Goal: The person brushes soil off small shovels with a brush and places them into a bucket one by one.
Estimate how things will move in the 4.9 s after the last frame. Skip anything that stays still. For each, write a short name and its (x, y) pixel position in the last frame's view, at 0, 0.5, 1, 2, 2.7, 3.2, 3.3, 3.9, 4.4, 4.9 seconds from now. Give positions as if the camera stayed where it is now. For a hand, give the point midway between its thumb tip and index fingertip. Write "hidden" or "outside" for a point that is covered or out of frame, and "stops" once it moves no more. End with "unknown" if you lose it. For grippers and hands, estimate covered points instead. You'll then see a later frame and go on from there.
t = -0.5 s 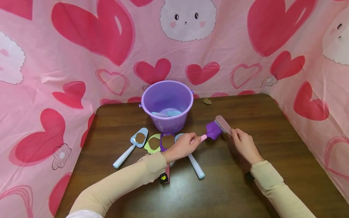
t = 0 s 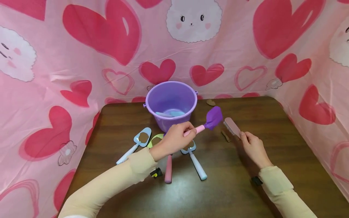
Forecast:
pink scrub brush: (233, 128) (234, 129) (234, 130) (237, 132) (232, 131) (228, 132) (228, 132) (228, 134) stops
purple shovel with pink handle: (204, 127) (177, 102) (170, 103) (167, 112) stops
light blue square shovel: (192, 156) (192, 156) (192, 156) (192, 156) (192, 156) (192, 156) (192, 156) (192, 155) (193, 154) (193, 148)
left hand: (196, 133) (170, 106) (163, 103) (165, 109) (181, 120) (192, 158) (194, 160) (200, 164) (199, 161) (196, 156)
right hand: (243, 137) (245, 138) (245, 140) (249, 142) (244, 141) (240, 141) (239, 141) (238, 142) stops

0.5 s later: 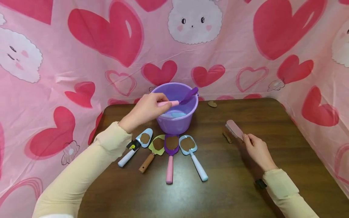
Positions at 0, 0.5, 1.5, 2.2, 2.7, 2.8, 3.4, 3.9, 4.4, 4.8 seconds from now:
pink scrub brush: (235, 130) (236, 131) (238, 133) (233, 132) (230, 133) (229, 133) (229, 135) (230, 136) (228, 137) (225, 136)
purple shovel with pink handle: (178, 103) (171, 103) (169, 113) stops
light blue square shovel: (193, 156) (193, 156) (193, 156) (193, 156) (193, 156) (193, 156) (193, 156) (194, 154) (194, 148) (195, 143)
left hand: (171, 106) (164, 103) (166, 110) (182, 120) (193, 158) (195, 161) (201, 165) (200, 162) (197, 156) (193, 147)
right hand: (246, 139) (247, 141) (250, 143) (245, 142) (241, 142) (240, 142) (240, 143) (240, 144) (238, 145) (235, 144)

